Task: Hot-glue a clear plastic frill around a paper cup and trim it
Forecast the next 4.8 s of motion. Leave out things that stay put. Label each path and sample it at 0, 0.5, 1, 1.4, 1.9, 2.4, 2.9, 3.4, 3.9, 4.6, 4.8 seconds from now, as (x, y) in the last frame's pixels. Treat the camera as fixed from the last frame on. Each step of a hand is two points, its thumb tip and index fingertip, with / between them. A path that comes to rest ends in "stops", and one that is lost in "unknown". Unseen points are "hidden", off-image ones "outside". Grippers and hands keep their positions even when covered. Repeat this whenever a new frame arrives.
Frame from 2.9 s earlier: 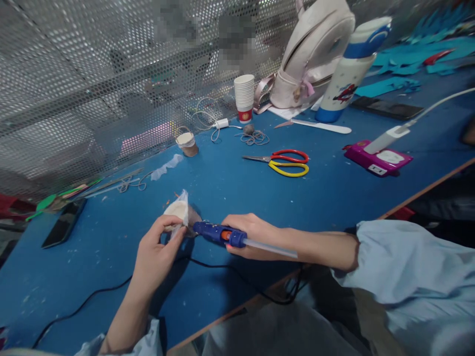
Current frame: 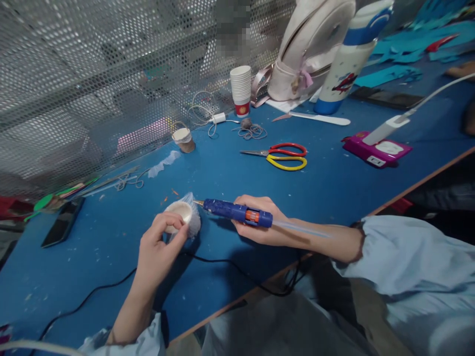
blue hot glue gun: (236, 213) (236, 211) (236, 211) (235, 211) (234, 213) (234, 214) (233, 213) (232, 211) (230, 202) (217, 209) (210, 213)
left hand: (186, 224)/(181, 235) (184, 230)/(181, 233) (184, 232)/(188, 235) (187, 233)/(188, 237) (186, 231)/(180, 229) (185, 235)/(182, 226) (192, 230)/(183, 225) (177, 237)/(179, 232) (181, 226)/(185, 226) (179, 239)/(184, 225) (180, 236)/(184, 227)
right hand: (236, 222)/(235, 218) (236, 222)/(235, 217) (236, 221)/(235, 217) (236, 222)/(234, 217) (235, 224)/(234, 218) (235, 224)/(233, 219) (235, 224)/(232, 218) (232, 224)/(231, 218) (226, 216)/(230, 213) (215, 228)/(213, 218) (206, 234)/(206, 220)

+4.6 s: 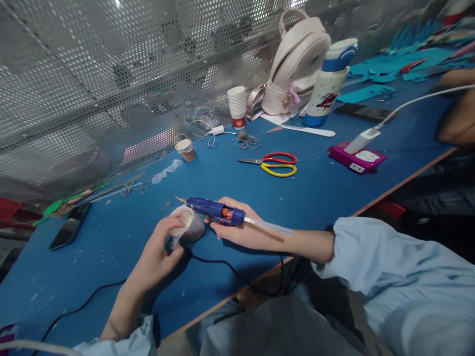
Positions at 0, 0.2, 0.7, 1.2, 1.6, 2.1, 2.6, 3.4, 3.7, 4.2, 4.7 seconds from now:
blue hot glue gun: (215, 210) (209, 213) (213, 207) (219, 203) (216, 206) (213, 204) (225, 221) (221, 231) (221, 228) (216, 231) (217, 232)
left hand: (180, 240)/(185, 226) (181, 237)/(185, 228) (196, 230)/(194, 226) (197, 233)/(195, 233) (196, 235)/(191, 229) (191, 226)/(184, 238) (179, 227)/(176, 226) (185, 235)/(183, 230) (184, 235)/(184, 227) (184, 238)/(178, 229) (184, 238)/(178, 227)
right hand: (213, 226)/(211, 218) (205, 232)/(205, 220) (201, 236)/(209, 215) (211, 223)/(213, 212) (210, 223)/(212, 213) (205, 224)/(211, 210) (221, 233)/(224, 229) (224, 242)/(226, 240) (224, 238)/(229, 239) (218, 241)/(225, 241) (220, 242)/(227, 242)

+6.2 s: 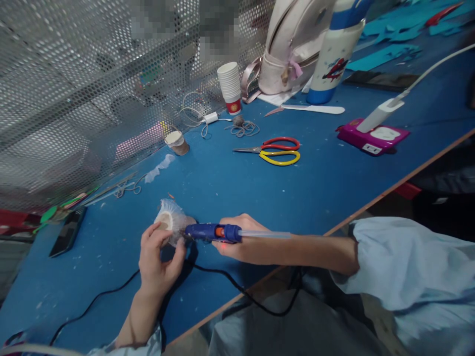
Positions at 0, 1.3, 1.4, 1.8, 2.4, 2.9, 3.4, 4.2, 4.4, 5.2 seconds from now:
blue hot glue gun: (213, 233) (218, 219) (216, 211) (200, 208) (200, 207) (199, 206) (199, 208) (206, 203) (204, 204) (208, 204)
left hand: (180, 239)/(172, 232) (174, 239)/(170, 230) (174, 237)/(170, 230) (176, 235)/(172, 231) (180, 237)/(175, 233) (182, 234)/(170, 227) (178, 229)/(173, 230) (182, 229)/(173, 230) (183, 229)/(173, 229) (178, 232)/(169, 230)
right hand: (216, 244)/(227, 243) (214, 234)/(220, 232) (210, 229)/(211, 225) (190, 235)/(194, 218) (188, 230)/(193, 218) (187, 231)/(193, 217) (186, 232)/(194, 218) (192, 225)/(196, 215) (189, 228)/(195, 217) (193, 229)/(199, 215)

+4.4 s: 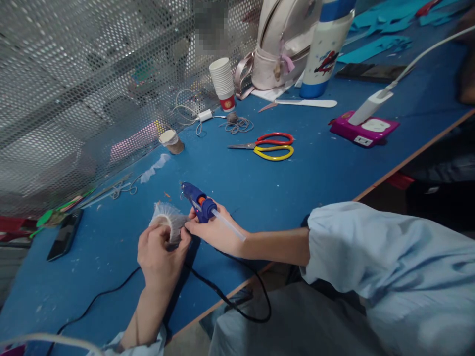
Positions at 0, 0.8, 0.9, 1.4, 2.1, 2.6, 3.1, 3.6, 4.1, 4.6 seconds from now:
blue hot glue gun: (200, 202) (204, 202) (203, 202) (215, 199) (218, 202) (221, 204) (219, 216) (218, 223) (218, 222) (226, 196)
left hand: (180, 228)/(170, 228) (175, 230)/(166, 229) (174, 229)/(167, 229) (178, 230)/(173, 233) (175, 236)/(167, 229) (161, 237)/(156, 230) (176, 230)/(175, 232) (176, 235)/(169, 228) (181, 232)/(173, 228) (157, 238)/(161, 232)
right hand: (186, 226)/(192, 214) (189, 227)/(195, 212) (189, 228)/(194, 213) (208, 220)/(211, 212) (217, 221)/(213, 217) (219, 225)/(213, 221) (222, 234)/(219, 235) (223, 237)/(219, 236) (223, 238)/(221, 235) (222, 217)/(220, 213)

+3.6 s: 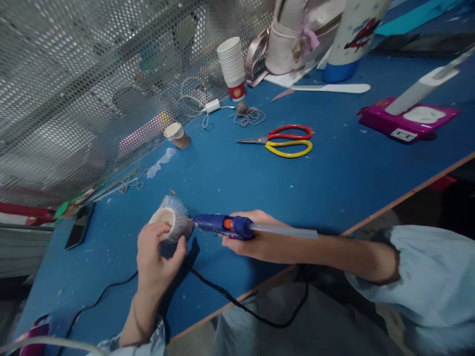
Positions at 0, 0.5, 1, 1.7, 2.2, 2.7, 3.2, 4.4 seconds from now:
paper cup with clear plastic frill: (172, 219) (171, 217) (167, 219) (170, 224) (174, 215) (167, 208) (165, 207) (193, 215)
blue hot glue gun: (223, 225) (224, 224) (232, 199) (234, 184) (230, 177) (219, 162) (229, 152) (223, 172)
left hand: (181, 235)/(174, 228) (186, 231)/(177, 227) (162, 236)/(166, 231) (164, 233)/(170, 227) (174, 224)/(177, 223) (170, 218)/(176, 212) (171, 221)/(175, 214) (192, 236)/(198, 222)
right hand: (229, 241)/(225, 240) (229, 242)/(227, 238) (228, 219)/(226, 214) (228, 203)/(230, 196) (229, 196)/(230, 191) (219, 177)/(224, 176) (229, 163)/(237, 160) (191, 238)/(178, 196)

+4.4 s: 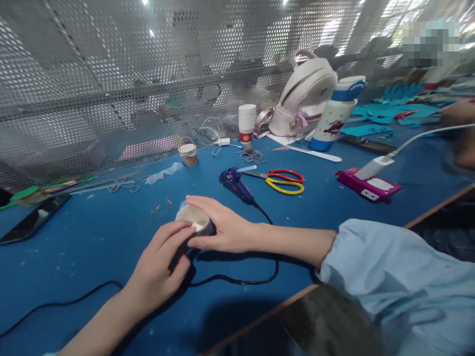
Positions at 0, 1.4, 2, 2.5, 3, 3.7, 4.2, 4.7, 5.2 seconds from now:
paper cup with clear plastic frill: (195, 221) (193, 229) (188, 232) (188, 232) (189, 231) (189, 231) (195, 230) stops
left hand: (183, 247)/(199, 230) (191, 242)/(171, 192) (199, 239)/(192, 216) (165, 249)/(167, 206) (189, 243)/(183, 210) (202, 242)/(185, 218) (182, 227)/(188, 207) (160, 223)/(173, 213) (154, 232)/(164, 230)
right hand: (186, 246)/(182, 201) (198, 253)/(189, 227) (214, 261)/(188, 218) (221, 218)/(203, 208) (186, 258)/(183, 206) (192, 255)/(187, 208) (201, 249)/(189, 201) (220, 216)/(204, 193) (274, 177)/(268, 181)

